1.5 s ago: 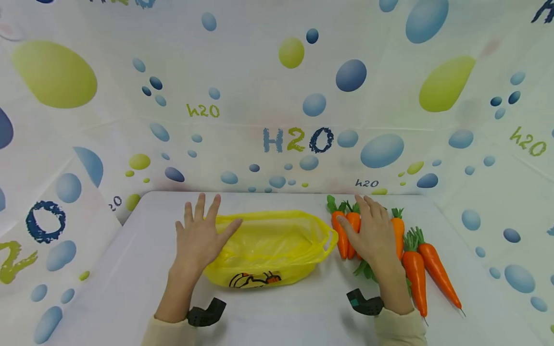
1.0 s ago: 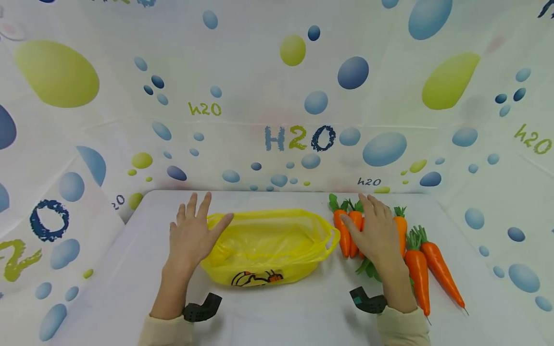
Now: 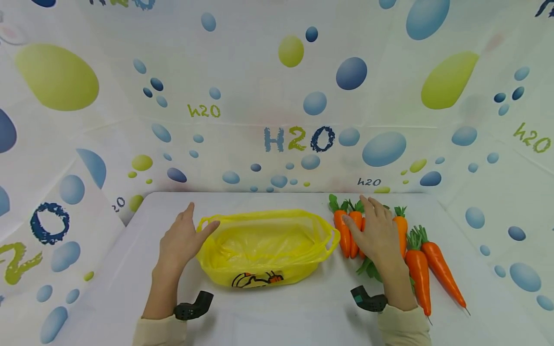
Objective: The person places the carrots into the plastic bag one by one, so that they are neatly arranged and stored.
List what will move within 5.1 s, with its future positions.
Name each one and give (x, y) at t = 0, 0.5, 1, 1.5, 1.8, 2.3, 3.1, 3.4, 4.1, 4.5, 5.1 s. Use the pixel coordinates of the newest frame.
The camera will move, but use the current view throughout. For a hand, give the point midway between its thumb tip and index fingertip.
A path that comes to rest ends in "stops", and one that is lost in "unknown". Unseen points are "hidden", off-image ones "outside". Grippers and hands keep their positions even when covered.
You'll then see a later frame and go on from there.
orange carrot with green leaves: (343, 229) (343, 229) (343, 229) (343, 229) (343, 229) (343, 229) (343, 229) (340, 227) (337, 226) (334, 226) (334, 221)
left hand: (198, 214) (199, 225) (199, 229) stops
right hand: (347, 207) (348, 208) (347, 210) (346, 213) (345, 217) (343, 222) (338, 232) (335, 231) (329, 230) stops

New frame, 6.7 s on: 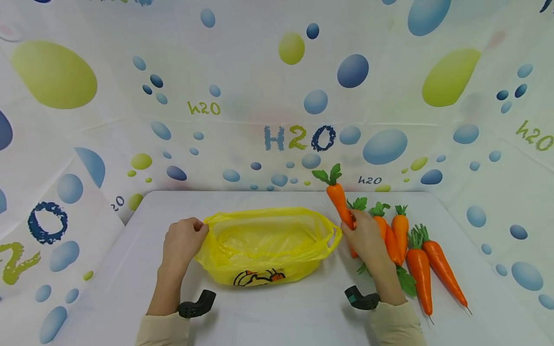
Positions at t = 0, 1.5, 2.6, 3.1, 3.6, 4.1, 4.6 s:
orange carrot with green leaves: (339, 201) (297, 202) (267, 227) (267, 230) stops
right hand: (339, 217) (305, 213) (279, 230) stops

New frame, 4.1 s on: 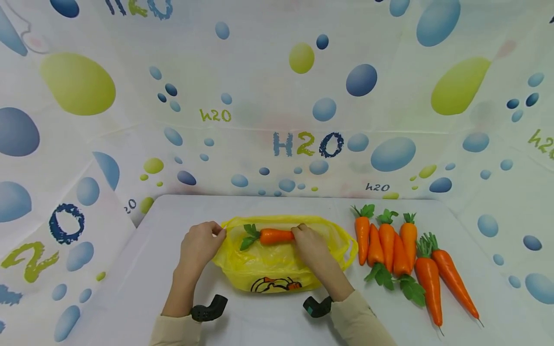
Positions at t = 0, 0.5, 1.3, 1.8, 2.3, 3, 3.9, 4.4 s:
right hand: (286, 238) (285, 238) (297, 226) (309, 219) (325, 213) (345, 210) (354, 213) (355, 217)

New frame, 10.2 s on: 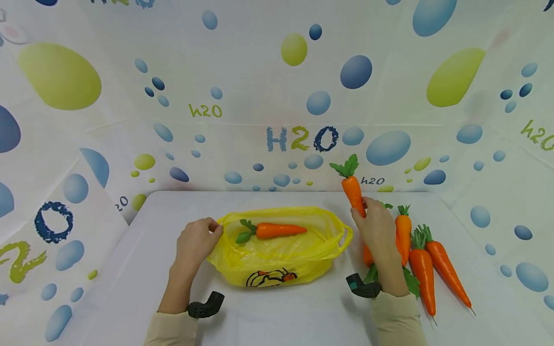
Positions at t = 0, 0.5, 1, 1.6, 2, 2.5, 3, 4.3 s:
orange carrot with green leaves: (353, 194) (350, 191) (343, 188) (332, 189) (323, 190) (313, 193) (303, 200) (283, 217)
right hand: (351, 204) (349, 202) (343, 199) (333, 198) (326, 199) (316, 202) (307, 207) (287, 221)

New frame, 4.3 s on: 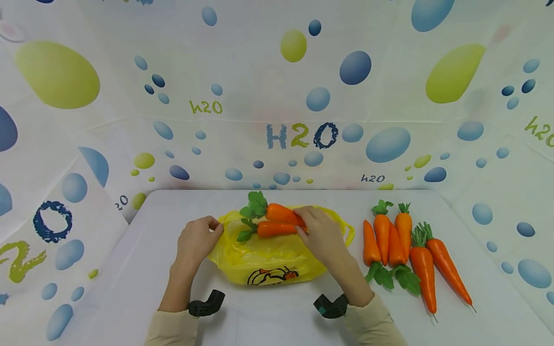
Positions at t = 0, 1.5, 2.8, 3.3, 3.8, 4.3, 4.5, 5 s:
orange carrot with green leaves: (283, 215) (276, 236) stops
right hand: (288, 220) (280, 239) (280, 247) (280, 249) (279, 248) (279, 243) (281, 238) (291, 228)

